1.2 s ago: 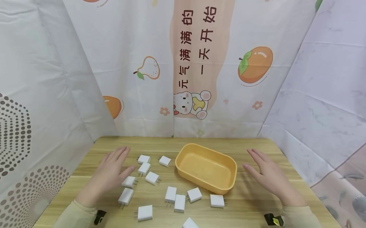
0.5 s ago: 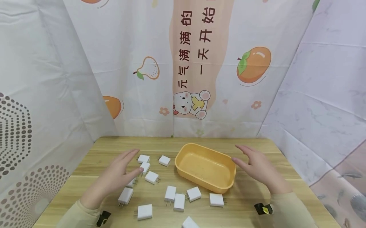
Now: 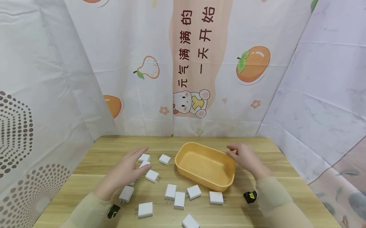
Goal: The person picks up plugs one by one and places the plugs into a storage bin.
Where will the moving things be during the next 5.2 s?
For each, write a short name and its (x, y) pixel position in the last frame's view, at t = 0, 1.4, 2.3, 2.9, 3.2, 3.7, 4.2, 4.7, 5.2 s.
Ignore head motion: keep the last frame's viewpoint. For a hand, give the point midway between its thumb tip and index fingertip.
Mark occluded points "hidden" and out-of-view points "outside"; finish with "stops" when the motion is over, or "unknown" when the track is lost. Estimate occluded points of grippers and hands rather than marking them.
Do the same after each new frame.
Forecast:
white charger plug: (132, 183) (132, 183) (131, 179) (130, 178) (130, 177) (132, 162) (137, 157) (153, 156) (171, 154)
left hand: (152, 157) (134, 177) (129, 181) (132, 183) (133, 179) (135, 165) (140, 160) (156, 159) (175, 157)
right hand: (231, 151) (230, 155) (230, 157) (230, 157) (230, 156) (230, 156) (233, 157) stops

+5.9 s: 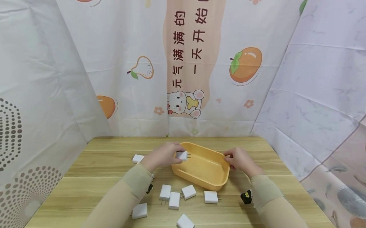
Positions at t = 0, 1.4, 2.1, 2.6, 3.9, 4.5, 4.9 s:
white charger plug: (182, 155) (185, 166) stops
left hand: (187, 158) (191, 162) (192, 161) (184, 159) (145, 169) (135, 172) (133, 180)

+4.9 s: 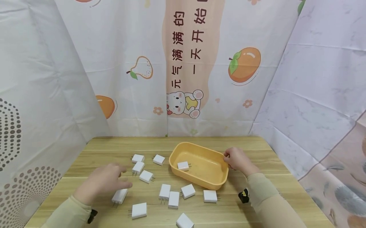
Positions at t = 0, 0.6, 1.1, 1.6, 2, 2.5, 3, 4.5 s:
white charger plug: (120, 196) (120, 196) (121, 195) (122, 195) (122, 194) (125, 184) (128, 174) (135, 162)
left hand: (132, 180) (122, 198) (123, 196) (124, 195) (124, 195) (125, 189) (128, 179) (140, 163)

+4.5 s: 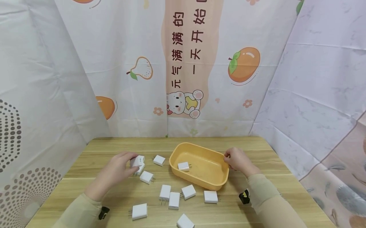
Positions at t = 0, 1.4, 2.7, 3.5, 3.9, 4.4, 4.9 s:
white charger plug: (136, 162) (170, 156) (192, 159) (197, 162) (195, 165) (193, 168) (190, 172)
left hand: (140, 163) (175, 158) (196, 161) (201, 166) (202, 167) (202, 168) (199, 164)

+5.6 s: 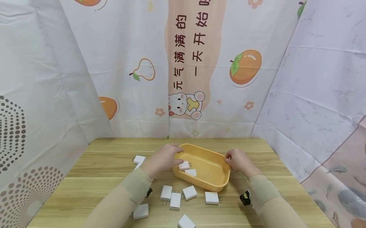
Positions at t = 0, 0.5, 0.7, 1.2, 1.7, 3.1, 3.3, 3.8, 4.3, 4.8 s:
left hand: (187, 157) (172, 151) (165, 149) (148, 147) (145, 148) (144, 161) stops

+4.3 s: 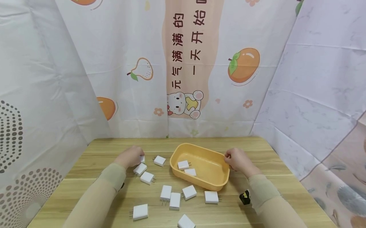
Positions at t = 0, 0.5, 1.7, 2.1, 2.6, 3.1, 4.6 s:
white charger plug: (142, 159) (142, 159) (141, 150) (146, 147) (155, 147) (157, 148) (190, 160)
left hand: (143, 159) (143, 160) (144, 152) (150, 148) (160, 148) (162, 150) (195, 162)

